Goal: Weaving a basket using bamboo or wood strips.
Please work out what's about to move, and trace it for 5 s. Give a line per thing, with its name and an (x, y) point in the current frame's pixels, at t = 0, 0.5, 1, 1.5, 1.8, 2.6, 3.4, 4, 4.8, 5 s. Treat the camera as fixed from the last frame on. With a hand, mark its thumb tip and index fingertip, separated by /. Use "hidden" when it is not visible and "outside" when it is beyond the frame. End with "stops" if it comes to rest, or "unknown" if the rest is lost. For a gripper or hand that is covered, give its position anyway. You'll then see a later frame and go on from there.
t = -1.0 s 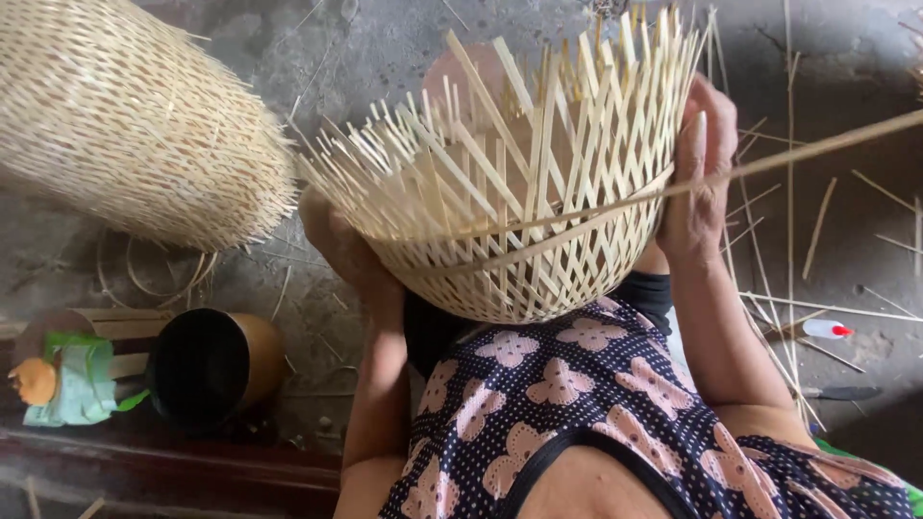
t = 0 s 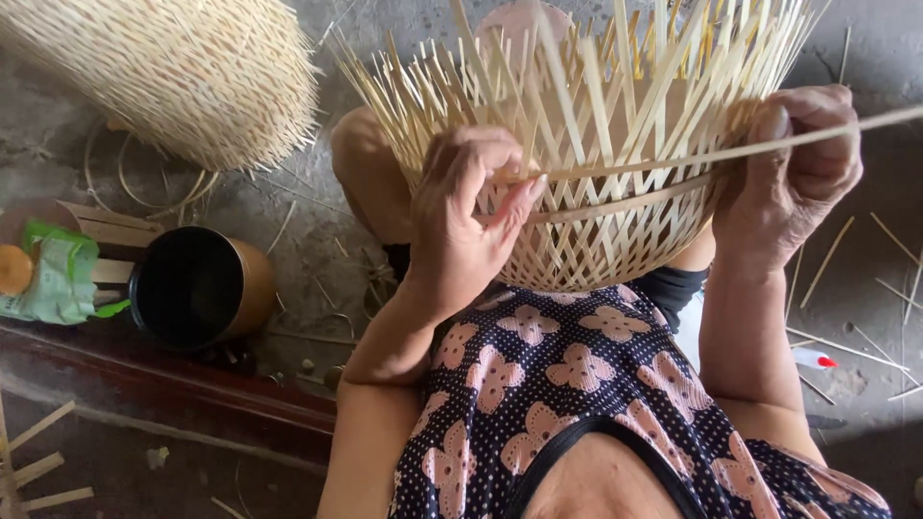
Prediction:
unfinished open-weave bamboo basket: (570, 144) (577, 144) (594, 147) (603, 148) (605, 147) (582, 160) (569, 167) (578, 159) (585, 157) (587, 150)
long thin bamboo strip: (728, 153) (732, 161) (752, 213) (781, 215) (774, 219) (743, 250) (753, 264) (754, 166) (814, 170) (815, 165)
left hand: (537, 174)/(515, 162) (555, 184)/(526, 129) (566, 183)/(553, 164) (572, 198)/(552, 174) (597, 195)/(573, 160) (581, 211)/(543, 136) (539, 203)/(528, 196) (529, 217)/(520, 184) (592, 211)/(571, 226) (584, 205)/(573, 216)
right hand: (770, 118)/(774, 117) (746, 123)/(756, 122) (741, 122)/(751, 129) (736, 126)/(743, 132) (725, 132)/(731, 136) (584, 205)/(619, 160) (578, 226)/(600, 194) (725, 147)/(733, 139) (692, 165)/(708, 165) (693, 161)/(706, 161)

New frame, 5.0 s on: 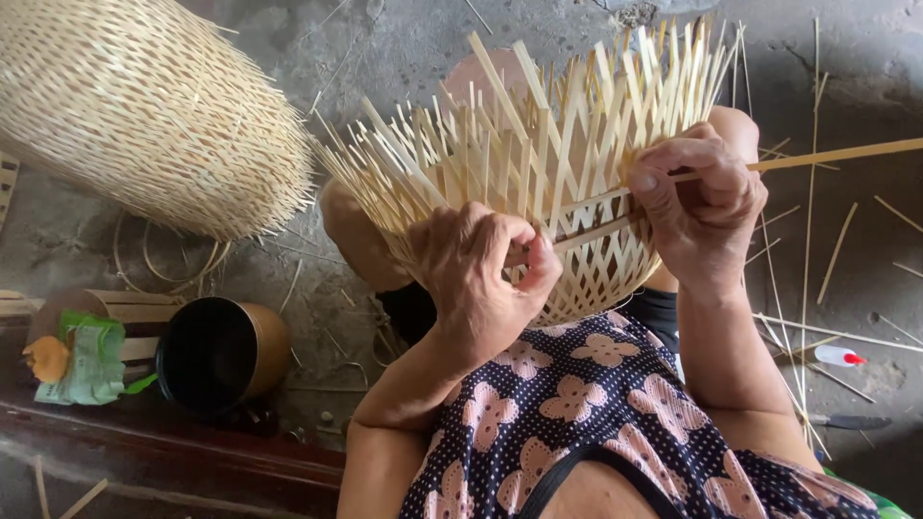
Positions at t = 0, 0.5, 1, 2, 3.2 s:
unfinished open-weave bamboo basket: (531, 180) (531, 179) (536, 179) (523, 184) (548, 170)
long thin bamboo strip: (743, 169) (767, 164) (782, 219) (800, 142) (805, 123)
left hand: (537, 231)/(523, 245) (579, 232)/(570, 198) (575, 225)/(567, 218) (570, 218)/(556, 211) (573, 228)/(575, 209)
right hand: (634, 176)/(648, 174) (636, 192)/(654, 161) (607, 174)/(645, 154) (615, 222)/(629, 205) (650, 193)/(677, 177)

